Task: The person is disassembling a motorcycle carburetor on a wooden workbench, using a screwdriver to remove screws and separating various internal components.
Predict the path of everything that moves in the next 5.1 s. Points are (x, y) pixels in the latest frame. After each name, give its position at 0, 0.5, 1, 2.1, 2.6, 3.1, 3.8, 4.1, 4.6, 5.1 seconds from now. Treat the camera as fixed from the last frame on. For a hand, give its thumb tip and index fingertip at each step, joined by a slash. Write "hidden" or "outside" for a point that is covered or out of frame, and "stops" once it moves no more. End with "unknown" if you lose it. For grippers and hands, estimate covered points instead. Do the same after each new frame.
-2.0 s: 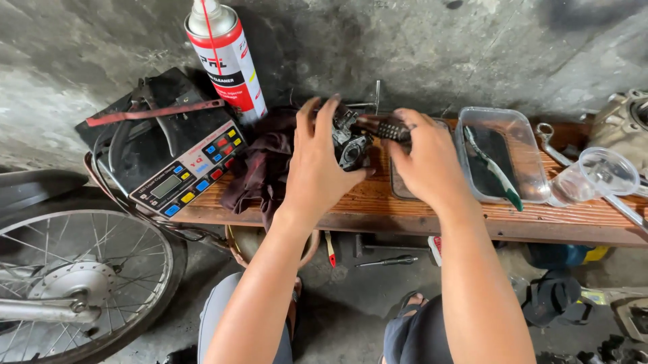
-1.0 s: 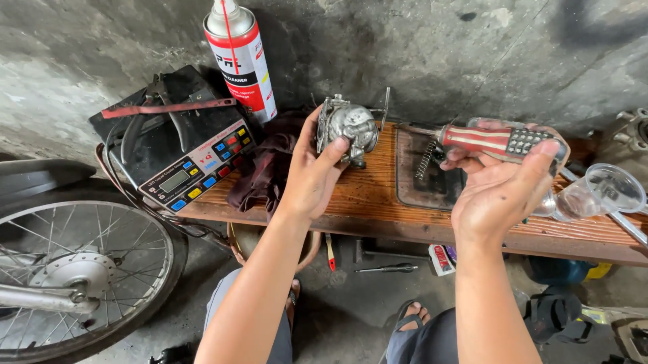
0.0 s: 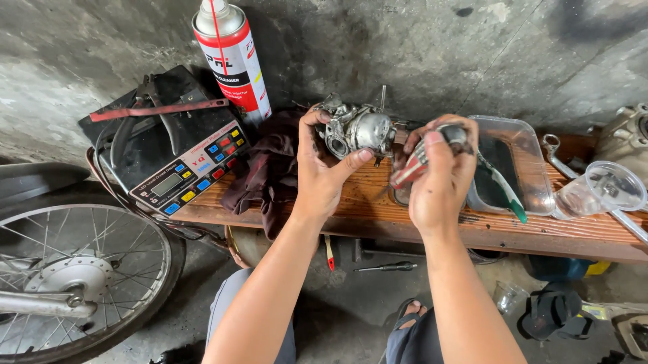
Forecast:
metal motorcycle carburetor: (356, 131) (352, 126) (338, 130) (323, 128) stops
screwdriver with stars-and-stripes handle: (420, 160) (414, 158) (385, 178) (415, 153) (409, 155) (411, 155) (408, 151) (407, 152) (406, 156) (405, 159)
left hand: (365, 148)/(327, 124) (324, 128)/(324, 127) (363, 158)/(327, 88) (357, 145)/(330, 108) (355, 144)/(327, 108) (355, 143)/(327, 107) (357, 143)/(331, 109) (354, 143)/(328, 110) (357, 144)/(332, 113) (358, 144)/(337, 114)
right hand: (433, 132)/(432, 128) (357, 153)/(390, 122) (338, 163)/(357, 134) (431, 147)/(438, 152) (419, 157)/(430, 155) (420, 159)/(431, 156) (427, 152)/(431, 154) (419, 154)/(425, 156) (402, 179)/(416, 167) (404, 182)/(413, 171)

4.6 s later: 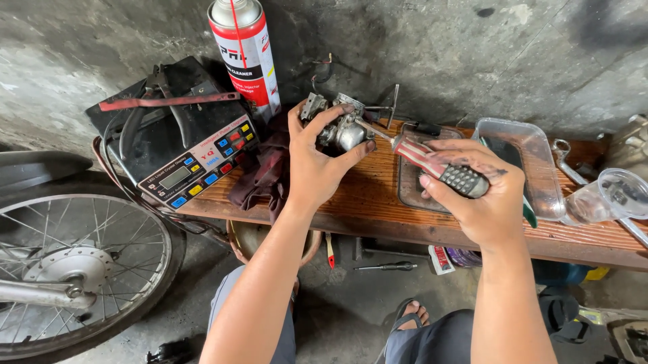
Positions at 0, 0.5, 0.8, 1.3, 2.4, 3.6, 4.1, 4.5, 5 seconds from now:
screwdriver with stars-and-stripes handle: (421, 157) (421, 160) (428, 160) (428, 161) (433, 153) (432, 151) (429, 155) (430, 156) (435, 153)
left hand: (371, 143)/(347, 110) (373, 143)/(352, 111) (375, 144)/(356, 112) stops
right hand: (416, 180)/(431, 168) (419, 183)/(428, 172) (459, 151)/(439, 182) (459, 158)/(443, 160) (439, 163)/(453, 143) (448, 157)/(458, 136) (448, 157)/(448, 162) (456, 149)/(448, 167) (438, 166)/(452, 154)

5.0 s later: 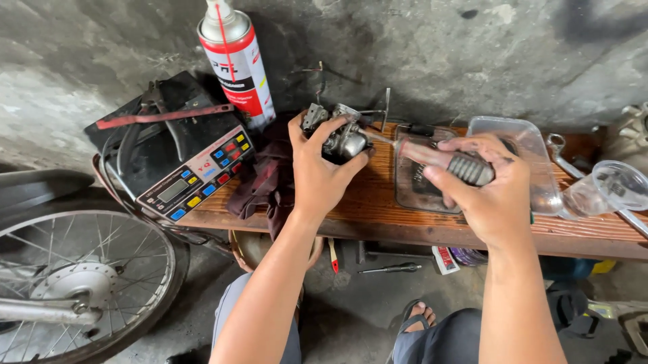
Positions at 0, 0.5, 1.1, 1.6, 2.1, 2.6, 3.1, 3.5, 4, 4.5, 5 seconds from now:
metal motorcycle carburetor: (338, 135) (338, 136) (339, 137) (339, 135) (340, 134) (341, 135) (339, 135) (338, 136) (342, 133) (358, 135) (356, 136)
screwdriver with stars-and-stripes handle: (426, 155) (426, 155) (428, 151) (430, 153) (428, 152) (424, 157) (427, 152) (423, 160) (441, 134) (414, 152) (415, 148)
left hand: (365, 155)/(349, 120) (368, 151)/(347, 120) (368, 153)/(348, 121) (365, 152)/(348, 121) (370, 151)/(347, 121) (368, 150)/(349, 120) (367, 151)/(346, 119) (368, 150)/(347, 120) (373, 149)/(352, 119) (389, 158)/(376, 129) (386, 159)/(373, 127)
right hand: (430, 168)/(443, 155) (422, 168)/(451, 145) (459, 146)/(454, 140) (434, 168)/(465, 147) (431, 160)/(444, 139) (446, 151)/(442, 155) (439, 156)/(446, 143) (418, 170)/(434, 151) (442, 151)/(440, 136) (387, 150)/(394, 149) (387, 147)/(392, 143)

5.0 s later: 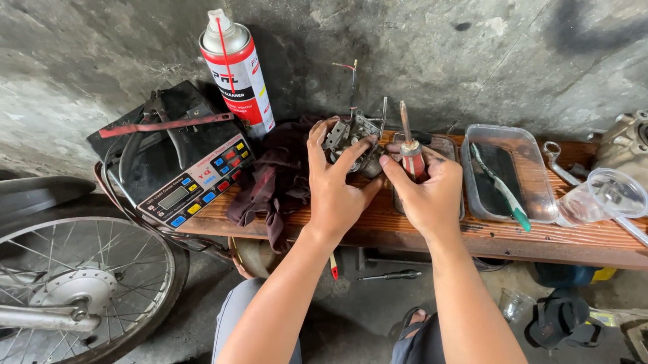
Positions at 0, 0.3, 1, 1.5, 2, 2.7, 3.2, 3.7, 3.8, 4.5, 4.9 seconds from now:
metal motorcycle carburetor: (353, 145) (354, 145) (355, 145) (354, 146) (354, 145) (341, 140) (335, 135) (329, 129) (330, 128) stops
screwdriver with stars-and-stripes handle: (411, 157) (412, 155) (412, 156) (412, 157) (411, 157) (420, 166) (423, 151) (488, 130) (477, 142) (426, 157) (426, 157)
left hand: (383, 167)/(370, 136) (381, 168)/(371, 139) (384, 168)/(373, 140) (383, 167)/(371, 140) (382, 166)/(370, 138) (367, 151)/(337, 123) (354, 143)/(326, 118) (340, 132)/(315, 111) (341, 129)/(317, 109) (350, 132)/(324, 110) (352, 132)/(326, 110)
right hand: (384, 155)/(389, 152) (381, 159)/(389, 153) (382, 157)/(389, 153) (381, 161)/(389, 156) (383, 161)/(390, 156) (414, 178)/(430, 183) (416, 175)/(430, 170) (495, 153)/(516, 152) (500, 156)/(508, 150) (443, 148)/(461, 149) (441, 150)/(459, 149)

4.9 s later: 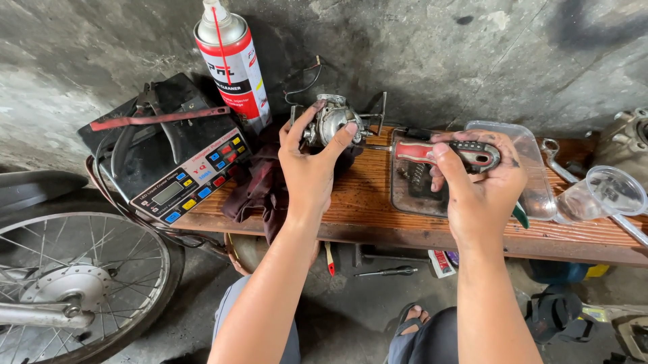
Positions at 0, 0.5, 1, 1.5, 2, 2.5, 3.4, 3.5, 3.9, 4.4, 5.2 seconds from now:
metal motorcycle carburetor: (333, 123) (333, 125) (335, 129) (340, 134) (337, 136) (339, 136) (340, 136) (338, 133) (340, 129) (354, 137) (377, 150)
screwdriver with stars-and-stripes handle: (426, 153) (421, 156) (419, 165) (418, 178) (409, 180) (409, 181) (407, 183) (413, 180) (460, 166) (403, 182) (412, 196)
left hand: (351, 127)/(324, 104) (355, 130)/(327, 105) (362, 134)/(334, 110) (367, 143)/(342, 119) (363, 141)/(340, 119) (367, 143)/(338, 120) (369, 146)/(341, 118) (367, 142)/(336, 113) (371, 134)/(298, 101) (383, 144)/(335, 119) (393, 186)/(369, 119)
right hand: (442, 146)/(459, 145) (429, 159)/(451, 152) (437, 176)/(433, 160) (421, 174)/(425, 194) (408, 197)/(413, 168) (409, 190)/(418, 173) (410, 193)/(411, 177) (421, 193)/(427, 173) (488, 145)/(503, 135) (363, 166)/(388, 128) (414, 140)/(416, 147)

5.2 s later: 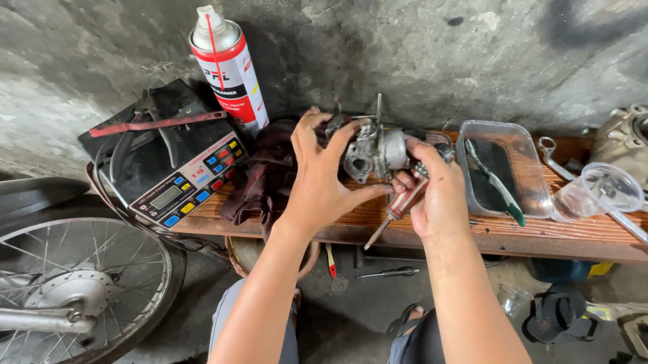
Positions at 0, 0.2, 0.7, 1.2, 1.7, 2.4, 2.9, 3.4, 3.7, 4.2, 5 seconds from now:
metal motorcycle carburetor: (372, 152) (368, 160) (348, 160) (348, 166) (346, 167) (346, 167) (345, 168) (344, 166) (346, 166) (344, 167) (347, 172)
screwdriver with stars-and-stripes handle: (407, 197) (408, 200) (419, 197) (440, 169) (433, 170) (432, 170) (431, 168) (433, 167) (432, 169) (424, 181) (405, 209)
left hand: (388, 187)/(362, 122) (389, 186)/(375, 121) (365, 175)/(360, 140) (357, 182)/(352, 152) (356, 183)/(347, 154) (353, 183)/(348, 154) (354, 185)/(350, 156) (364, 184)/(345, 147) (360, 182)/(359, 141) (353, 197)/(347, 150) (346, 203)/(360, 160)
right hand: (408, 142)/(410, 148) (398, 145)/(407, 152) (428, 129)/(429, 148) (511, 134)/(483, 149) (496, 135)/(473, 148) (496, 136)/(473, 150) (513, 139)/(473, 145) (458, 140)/(472, 158) (456, 155)/(465, 152) (445, 165)/(441, 173) (405, 221)/(411, 207)

